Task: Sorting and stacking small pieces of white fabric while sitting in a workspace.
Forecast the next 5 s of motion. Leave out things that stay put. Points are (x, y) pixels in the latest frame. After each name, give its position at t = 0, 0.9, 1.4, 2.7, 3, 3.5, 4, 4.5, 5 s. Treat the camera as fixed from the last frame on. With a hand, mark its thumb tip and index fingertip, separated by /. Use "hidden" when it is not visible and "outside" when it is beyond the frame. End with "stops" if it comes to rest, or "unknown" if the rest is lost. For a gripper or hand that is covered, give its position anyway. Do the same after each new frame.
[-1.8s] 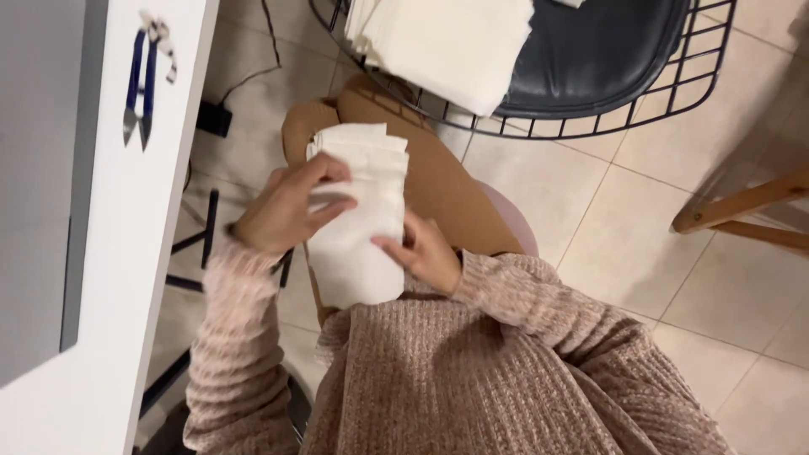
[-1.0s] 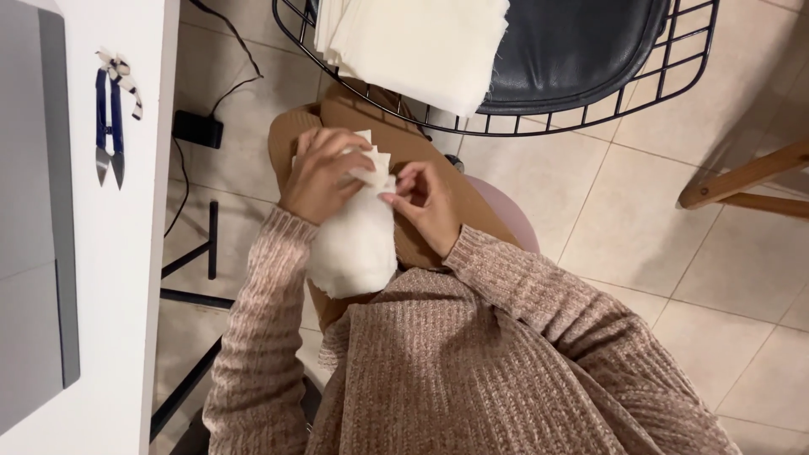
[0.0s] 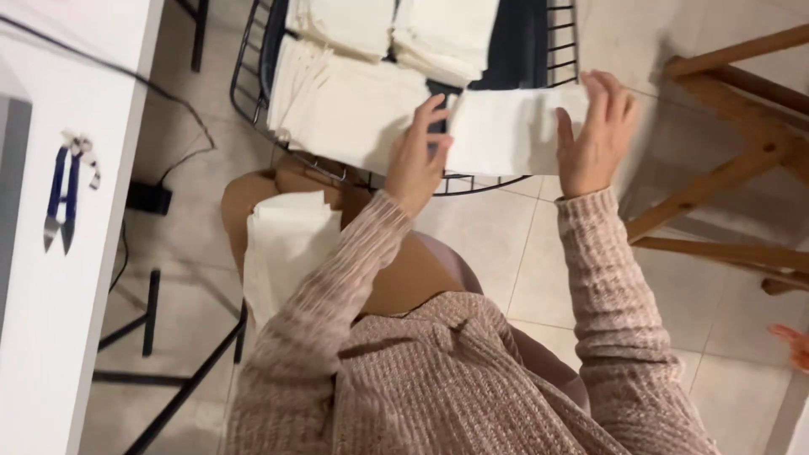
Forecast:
white fabric piece: (289, 259) (291, 280) (291, 287) (378, 243) (522, 136) (525, 123) (525, 123) (525, 123) hidden
white fabric piece: hidden hidden hidden hidden (277, 264) (277, 264) (294, 285) (369, 292) (534, 128)
left hand: (449, 149)/(440, 92) (306, 223)/(302, 221) (300, 252)/(304, 251) (334, 228)/(333, 243) (452, 126)/(447, 115) (269, 218)/(271, 207) (282, 258)/(285, 263) (358, 311)/(377, 293) (470, 119)/(463, 92)
right hand: (562, 111)/(579, 74) (328, 234)/(329, 213) (339, 218)/(340, 211) (431, 257)/(427, 250) (560, 129)/(578, 108) (471, 179)/(474, 172) (311, 251)/(317, 242) (387, 318)/(357, 273) (578, 115)/(591, 107)

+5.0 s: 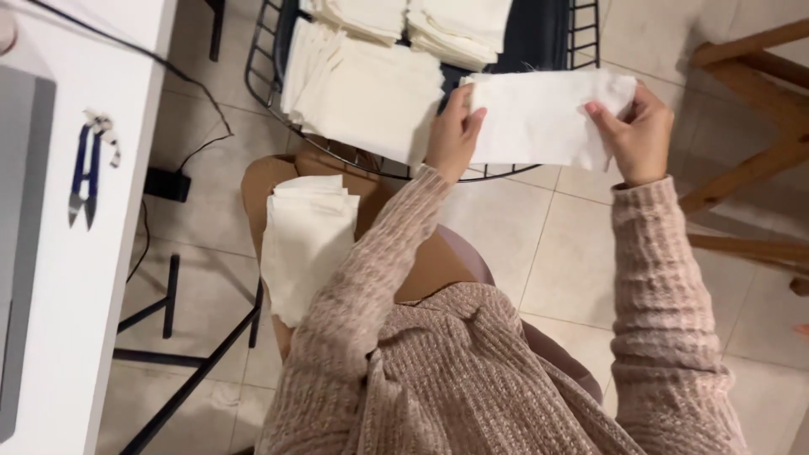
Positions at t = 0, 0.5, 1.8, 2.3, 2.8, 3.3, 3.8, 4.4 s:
white fabric piece: (307, 250) (319, 271) (328, 275) (540, 127) (561, 104) (561, 104) (561, 104) hidden
white fabric piece: hidden hidden hidden (301, 241) (332, 256) (328, 269) (500, 154) (563, 110)
left hand: (483, 111)/(475, 84) (325, 222)/(327, 198) (334, 231)/(332, 226) (453, 101)/(451, 84) (339, 205)/(337, 204) (331, 233)/(319, 228) (436, 124)/(421, 109) (324, 199)/(321, 193)
right hand: (591, 106)/(604, 99) (544, 148)/(553, 141) (333, 249)/(338, 227) (568, 141)/(588, 118) (586, 128)/(607, 114) (359, 247)/(358, 212) (553, 157)/(559, 145) (524, 141)/(533, 130)

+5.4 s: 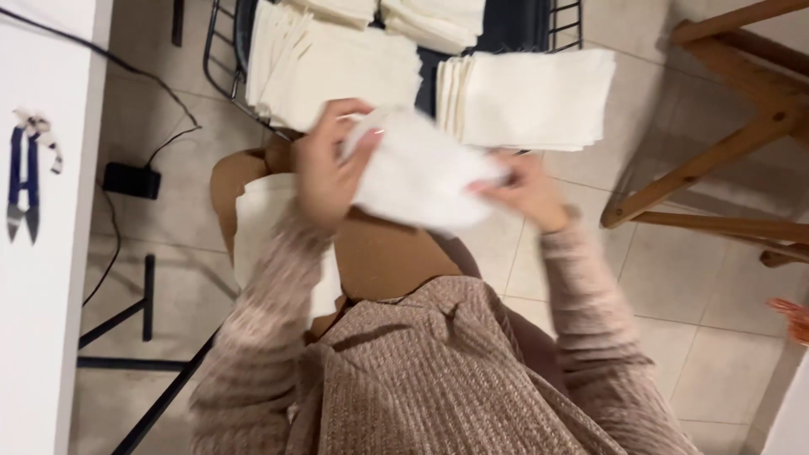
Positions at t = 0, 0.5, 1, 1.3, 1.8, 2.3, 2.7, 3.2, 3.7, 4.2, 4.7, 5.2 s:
white fabric piece: (417, 171) (535, 97) (530, 101) (527, 109) (521, 105) (522, 101) (522, 101) (522, 101) hidden hidden hidden hidden
white fabric piece: (268, 234) (268, 234) (268, 234) (268, 234) (268, 234) (301, 265) (288, 261) (357, 238) (541, 111) (535, 98) stops
white fabric piece: hidden hidden hidden hidden hidden hidden hidden (275, 230) (275, 230) (297, 248) (298, 257) (359, 236)
left hand: (380, 127)/(375, 107) (476, 97)/(452, 70) (474, 101)/(456, 90) (516, 140)/(529, 119) (457, 105)/(439, 81) (309, 207)/(306, 191) (296, 256)/(305, 255) (372, 240)/(366, 189) (476, 82)/(465, 55) (309, 166)/(307, 167) (300, 199)/(297, 202) (318, 266)/(355, 251)
right hand: (468, 192)/(471, 177) (573, 87)/(598, 59) (570, 89)/(593, 61) (534, 125)/(530, 60) (560, 84)/(564, 49) (434, 170)/(431, 164) (304, 251)/(278, 178) (386, 238)/(383, 220) (590, 103)/(603, 96) (581, 97)/(591, 86) (381, 176)/(379, 161) (373, 238)/(387, 233)

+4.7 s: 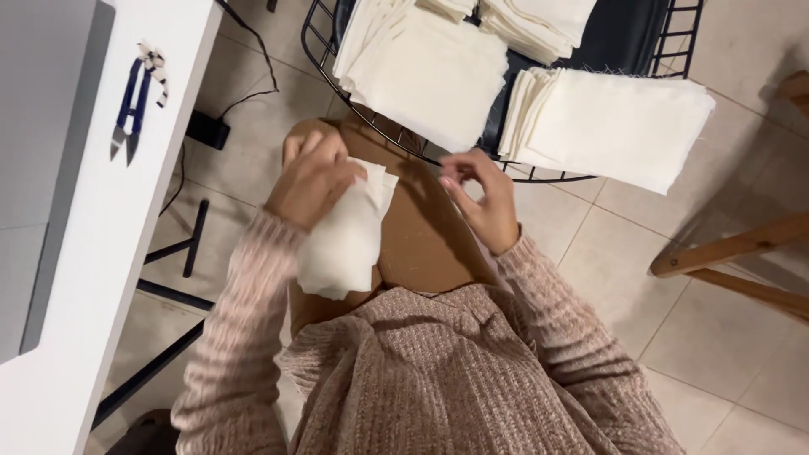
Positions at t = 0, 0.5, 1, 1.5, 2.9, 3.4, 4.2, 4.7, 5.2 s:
white fabric piece: (344, 234) (418, 225) (636, 140) (628, 126) hidden hidden hidden hidden hidden
white fabric piece: hidden (353, 204) (353, 204) (349, 237) (643, 132) stops
white hemmed fabric piece: hidden hidden hidden hidden (346, 210) (362, 220) (332, 289) (428, 214) outside
left hand: (355, 179)/(351, 180) (369, 246)/(408, 240) (549, 138)/(590, 87) (360, 171)/(359, 158) (531, 139)/(573, 111) (364, 156)/(363, 139) (328, 302)/(337, 299) (396, 189)/(401, 170) (649, 75)/(645, 66)
right hand: (440, 173)/(441, 158) (423, 231)/(438, 229) (678, 154)/(690, 145) (709, 150)/(722, 158) (685, 137)/(706, 117) (594, 175)/(592, 169) (365, 188)/(362, 176) (474, 225)/(479, 206) outside

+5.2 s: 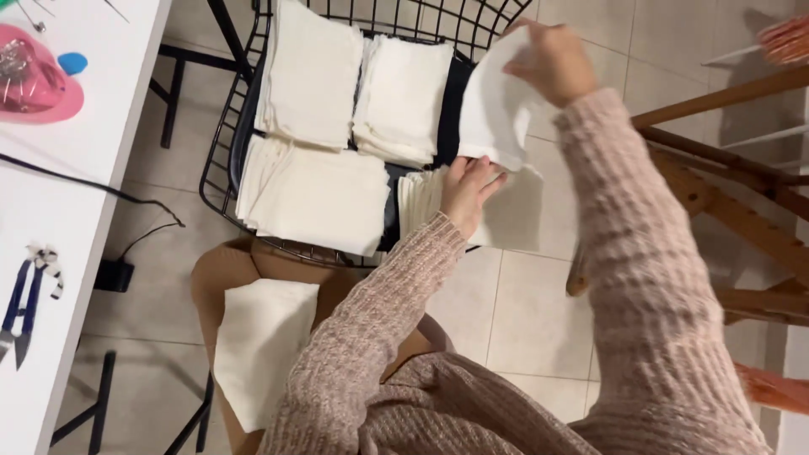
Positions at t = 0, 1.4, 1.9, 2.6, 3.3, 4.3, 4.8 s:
white hemmed fabric piece: (496, 101) (476, 118) (497, 80) (535, 268) (502, 249) (424, 240) (437, 240)
white hemmed fabric piece: (263, 349) (263, 349) (263, 349) (263, 349) (263, 349) (263, 349) (267, 369)
staggered pile of white fabric: (470, 210) (470, 210) (456, 211) (464, 125) (459, 100) (451, 166) (451, 166)
left hand: (483, 164)/(481, 153) (353, 275)/(340, 246) (450, 232)/(447, 192) (467, 72)/(505, 39) (492, 110)/(493, 69) (233, 350)/(199, 341) (239, 330)/(222, 330)
right hand: (510, 77)/(506, 33) (509, 145)/(513, 127) (523, 82)/(533, 74) (565, 244)/(563, 229) (517, 254)/(524, 219) (389, 264)/(387, 224) (310, 342)/(303, 317)

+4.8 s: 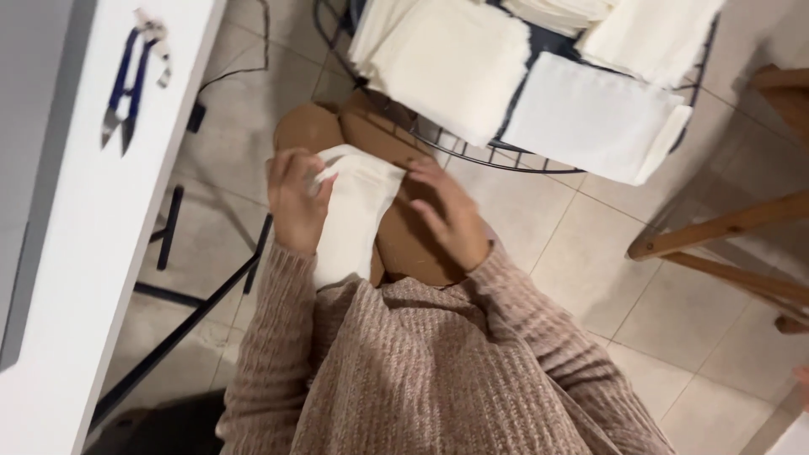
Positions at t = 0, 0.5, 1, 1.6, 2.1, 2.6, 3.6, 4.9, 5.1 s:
white hemmed fabric piece: (354, 215) (373, 205) (352, 220) (442, 224) (552, 148) (573, 118) (586, 104) hidden hidden
white hemmed fabric piece: hidden hidden hidden (400, 174) (400, 174) (400, 174) (369, 209) (597, 112) (597, 112)
left hand: (336, 170)/(324, 163) (346, 182)/(344, 173) (351, 190)/(330, 144) (453, 272)/(447, 241) (497, 126)/(488, 103) (446, 62)/(452, 31) (385, 243)/(380, 238) (330, 131)/(330, 121) (338, 157)/(330, 131)
right hand: (411, 196)/(412, 169) (359, 189)/(366, 170) (371, 203)/(369, 189) (449, 213)/(440, 203) (612, 157)/(613, 154) (645, 124)/(678, 104) (383, 198)/(366, 192) (687, 149)/(713, 142) (582, 165)/(595, 152)

